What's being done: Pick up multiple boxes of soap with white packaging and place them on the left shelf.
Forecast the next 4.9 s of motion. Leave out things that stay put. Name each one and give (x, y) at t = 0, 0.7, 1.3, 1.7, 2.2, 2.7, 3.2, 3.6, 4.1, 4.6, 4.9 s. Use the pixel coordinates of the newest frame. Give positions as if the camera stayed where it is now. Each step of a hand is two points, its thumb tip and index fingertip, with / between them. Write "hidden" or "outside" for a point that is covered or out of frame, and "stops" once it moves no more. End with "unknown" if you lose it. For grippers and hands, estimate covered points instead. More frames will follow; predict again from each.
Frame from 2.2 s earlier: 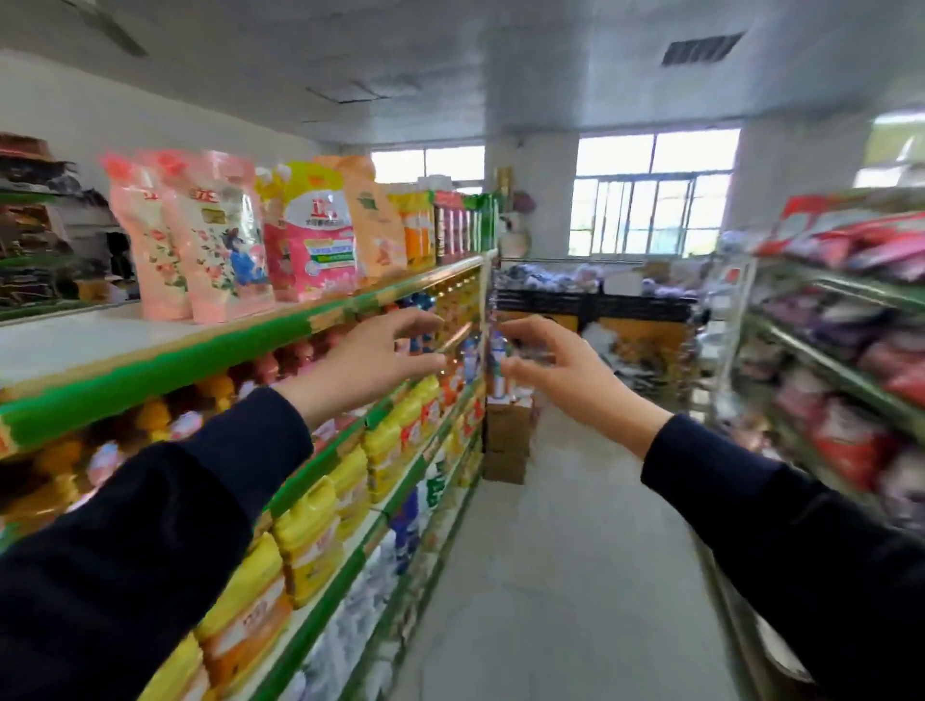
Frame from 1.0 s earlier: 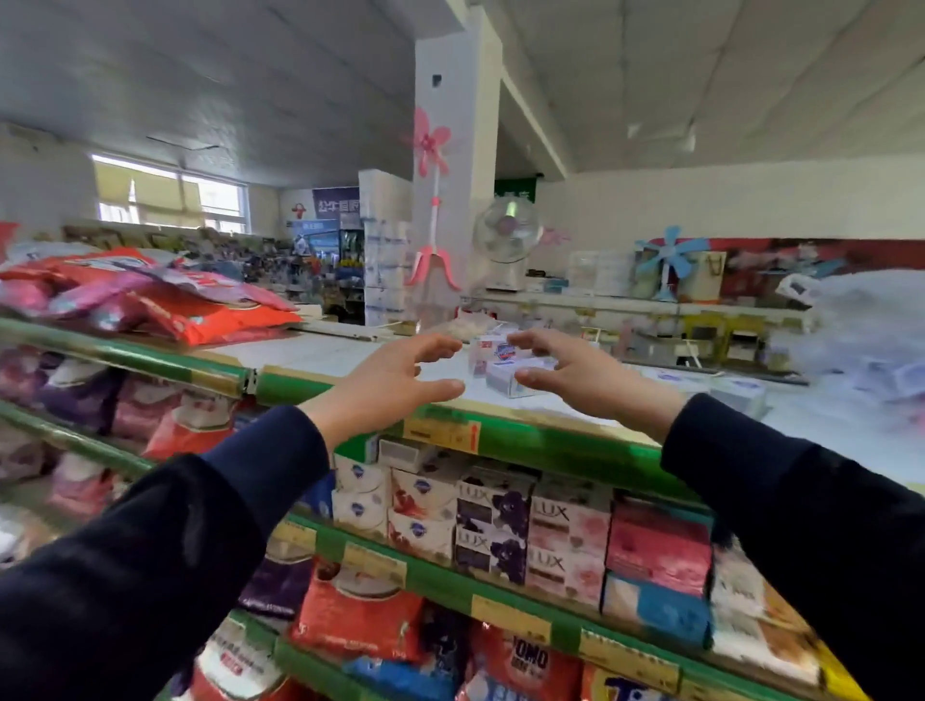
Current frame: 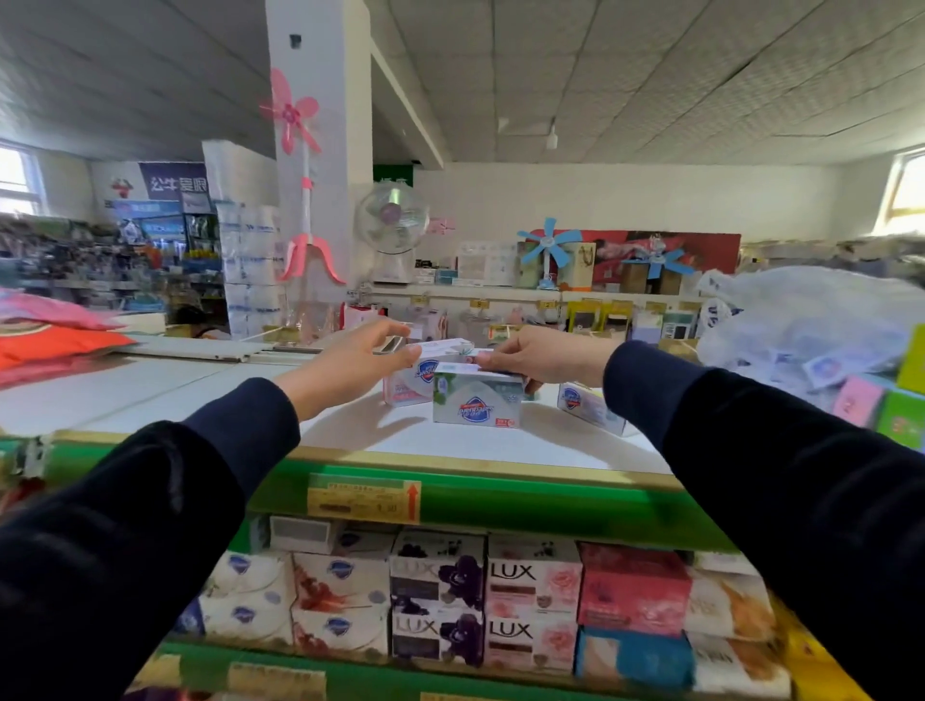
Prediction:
white and green soap box: (477, 396) (479, 395) (485, 410) (483, 407) (387, 385) outside hidden hidden hidden hidden hidden
white and pink soap box: (418, 376) (420, 370) (406, 378) (412, 378) (299, 347) outside hidden hidden hidden hidden hidden
left hand: (421, 346)/(412, 327) (412, 385)/(396, 361) (392, 384)/(388, 368) (406, 382)/(397, 370) (281, 349)/(276, 333) unknown
right hand: (472, 356)/(481, 383) (505, 405)/(500, 378) (447, 395)/(420, 368) (518, 397)/(500, 378) (427, 363)/(411, 360) outside unknown

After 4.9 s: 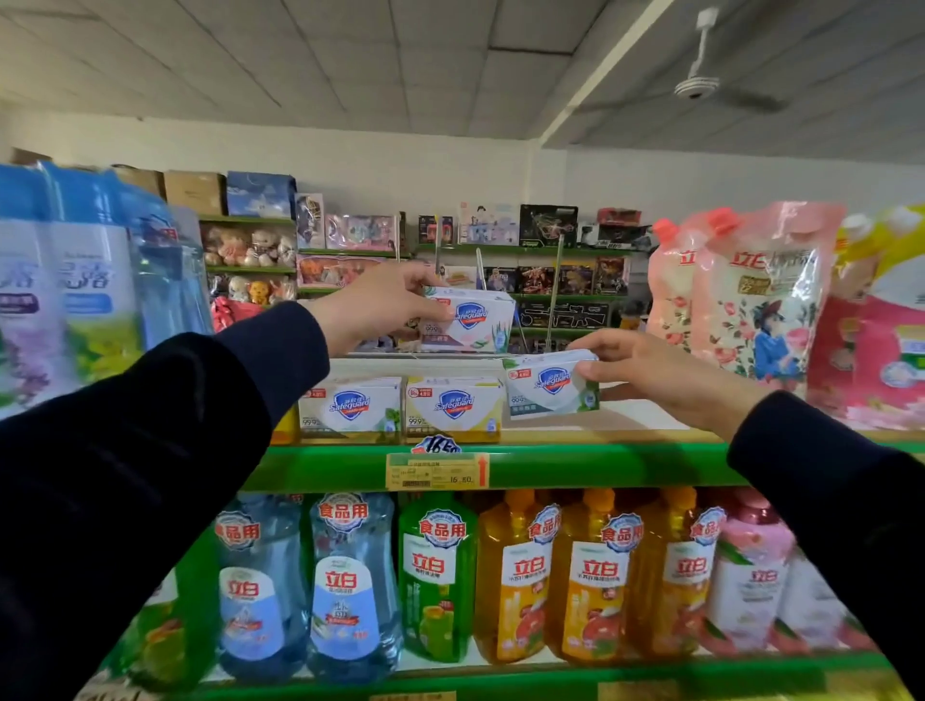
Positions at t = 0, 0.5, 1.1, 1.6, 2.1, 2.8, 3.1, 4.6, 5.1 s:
white and green soap box: (551, 383) (410, 348) (353, 374) (360, 379) hidden hidden hidden hidden hidden
white and pink soap box: (467, 319) (376, 286) (365, 286) (464, 305) (561, 396) (550, 410) stops
left hand: (454, 313)/(452, 297) (365, 286)/(356, 266) (356, 284)/(346, 263) (452, 304)/(447, 288) (552, 377)/(543, 380) (592, 335)/(584, 332) (726, 368)/(723, 345) unknown
right hand: (574, 365)/(564, 354) (432, 337)/(431, 321) (385, 366)/(377, 369) (485, 298)/(482, 274) (580, 382)/(573, 369) (616, 357)/(606, 350) (743, 366)/(735, 357) unknown

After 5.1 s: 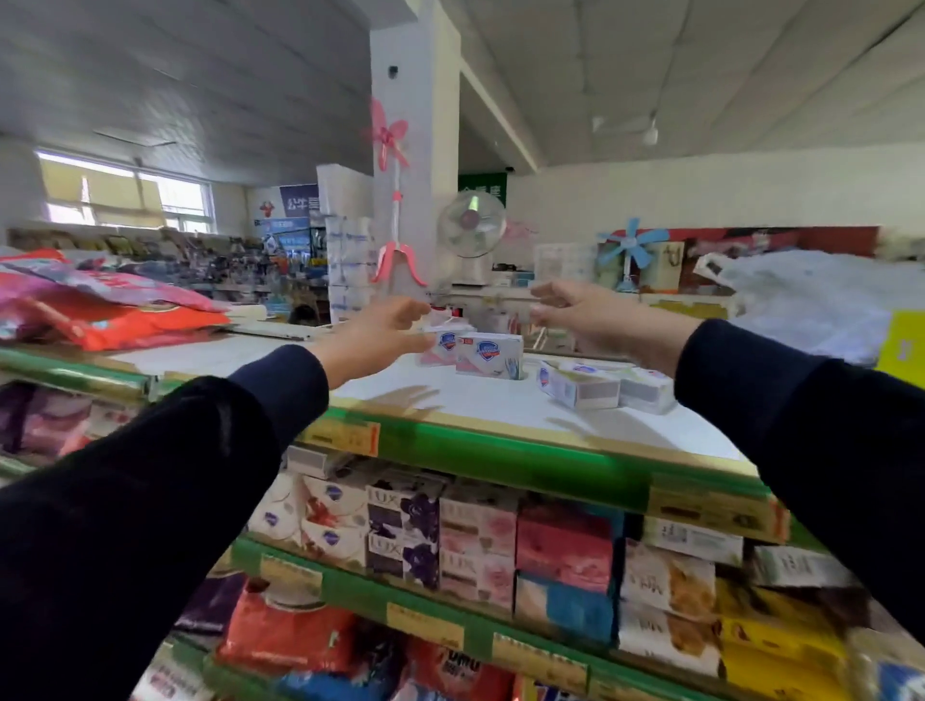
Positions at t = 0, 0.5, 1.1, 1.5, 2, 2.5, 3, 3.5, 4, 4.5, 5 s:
white and pink soap box: (445, 344) (441, 344) (361, 321) (67, 330) hidden hidden hidden hidden hidden hidden hidden
white and pink soap box: (488, 354) (481, 352) (434, 327) (157, 331) hidden hidden hidden hidden hidden hidden hidden
left hand: (433, 338)/(427, 306) (425, 343)/(425, 320) (345, 326)/(349, 318) (53, 338)/(59, 323) unknown
right hand: (527, 310)/(530, 292) (482, 345)/(498, 318) (444, 325)/(448, 318) (183, 328)/(187, 328) outside unknown

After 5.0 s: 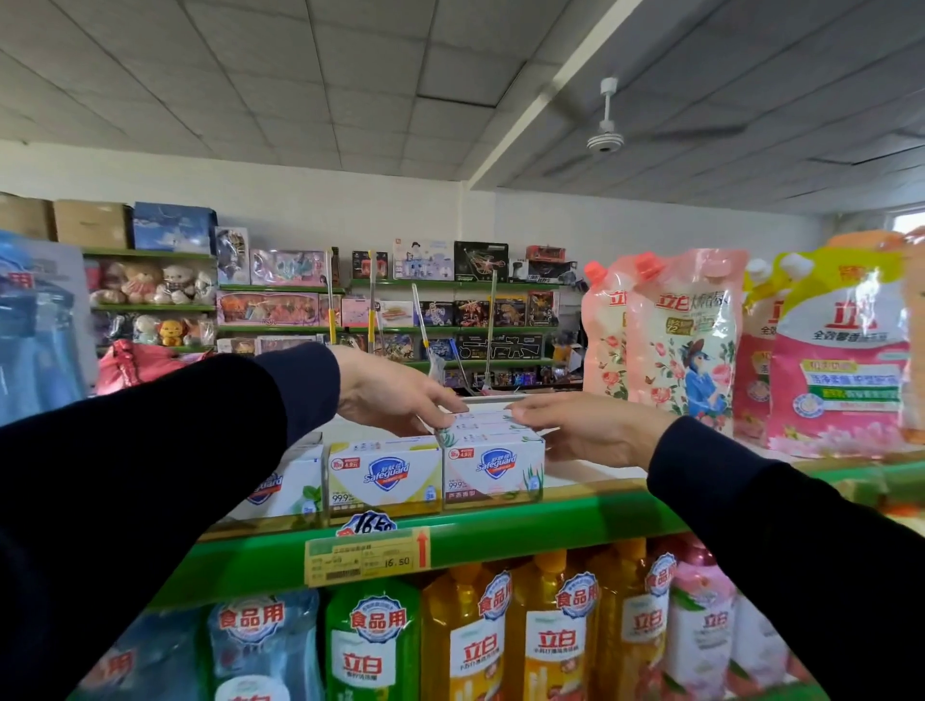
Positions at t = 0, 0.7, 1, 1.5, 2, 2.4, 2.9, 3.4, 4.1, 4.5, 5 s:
left hand: (456, 417)/(468, 411) (473, 393)/(480, 363) (598, 384)/(593, 335) outside unknown
right hand: (511, 415)/(499, 422) (523, 389)/(515, 380) (615, 382)/(611, 359) outside unknown

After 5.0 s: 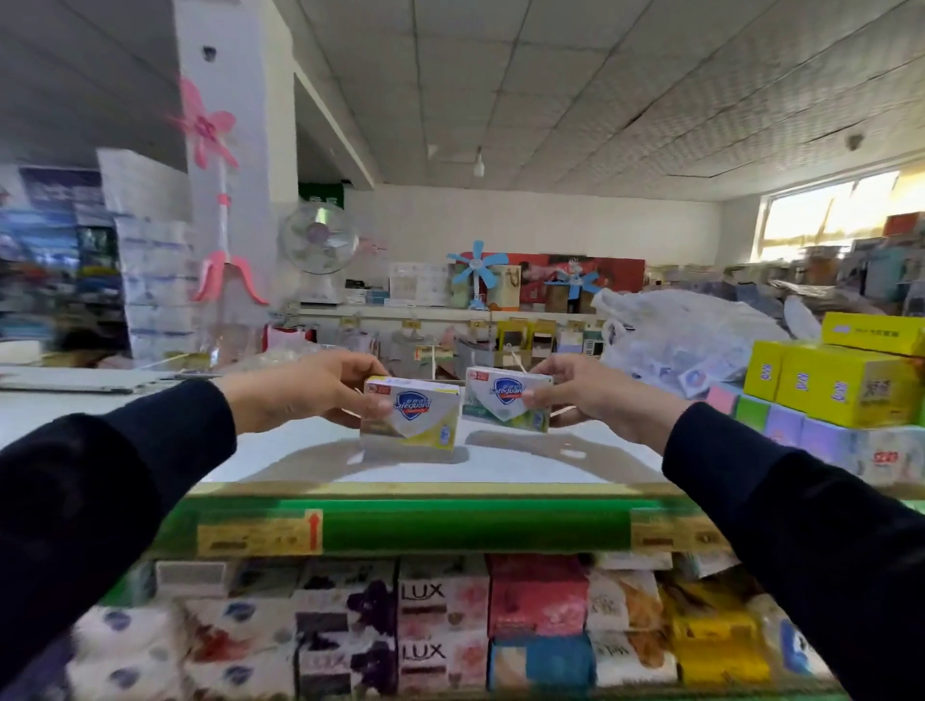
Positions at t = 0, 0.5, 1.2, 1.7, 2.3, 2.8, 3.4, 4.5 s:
white and yellow soap box: (410, 412) outside hidden hidden hidden hidden hidden hidden
white, green and yellow soap box: (507, 397) (203, 413) hidden hidden hidden hidden hidden hidden
left hand: (391, 410)/(390, 395) outside unknown
right hand: (521, 399)/(526, 383) (235, 402)/(237, 380) unknown

